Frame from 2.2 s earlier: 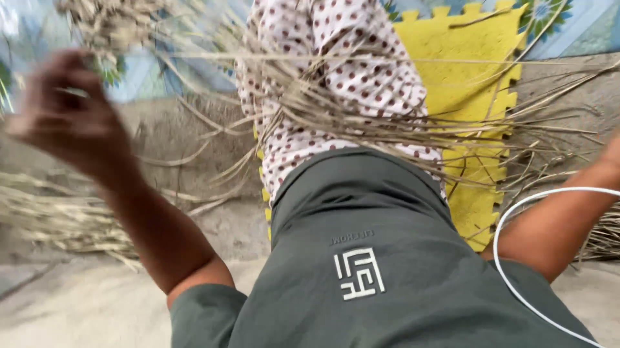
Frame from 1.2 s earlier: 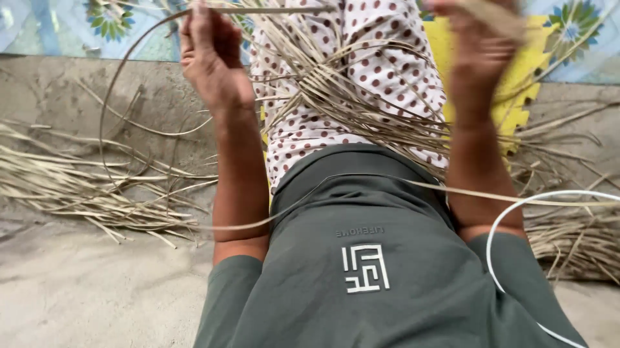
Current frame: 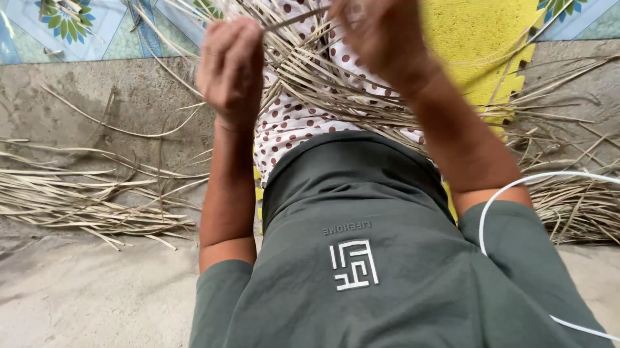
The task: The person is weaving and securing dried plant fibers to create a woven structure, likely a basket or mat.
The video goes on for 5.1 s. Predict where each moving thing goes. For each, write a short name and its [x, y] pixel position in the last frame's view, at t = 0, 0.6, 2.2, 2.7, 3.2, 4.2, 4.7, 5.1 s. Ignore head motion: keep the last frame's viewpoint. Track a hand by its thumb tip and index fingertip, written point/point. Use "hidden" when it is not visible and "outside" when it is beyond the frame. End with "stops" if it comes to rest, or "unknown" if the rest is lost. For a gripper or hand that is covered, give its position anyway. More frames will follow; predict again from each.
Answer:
single long dried fiber strip: [294, 19] [195, 91] hidden hidden hidden hidden hidden hidden
left hand: [260, 30]/[256, 26] [62, 161]/[55, 160] [275, 62]/[280, 59] [278, 64]/[280, 61] [282, 67]/[285, 60] [284, 65]/[288, 66] [285, 66]/[282, 54] [286, 62]/[281, 53]
right hand: [329, 1]/[336, 9] [319, 17]/[335, 35] unknown

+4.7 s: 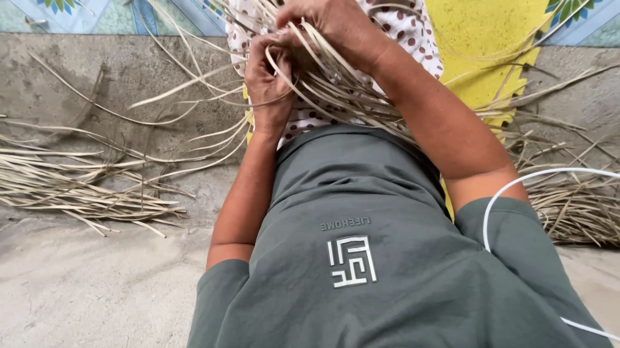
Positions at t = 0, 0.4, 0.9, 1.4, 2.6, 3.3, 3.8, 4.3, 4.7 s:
left hand: [286, 56]/[284, 42] [288, 51]/[283, 41] [290, 49]/[295, 51] [295, 52]/[299, 61] [298, 51]/[300, 69] [302, 48]/[297, 48] [303, 52]/[303, 54] [307, 52]/[305, 58] [308, 50]/[300, 39]
right hand: [279, 33]/[276, 25] [303, 51]/[295, 45] [311, 74]/[302, 69] [310, 60]/[302, 58] [318, 83]/[316, 81] [287, 28]/[289, 17] [325, 74]/[317, 69] [286, 37]/[289, 31] [293, 33]/[294, 29]

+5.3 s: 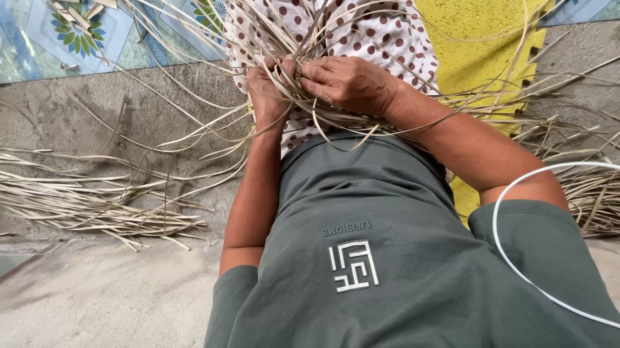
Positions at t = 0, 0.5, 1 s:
right hand: [313, 82]/[304, 77] [294, 38]/[290, 35] [290, 115]/[282, 100]

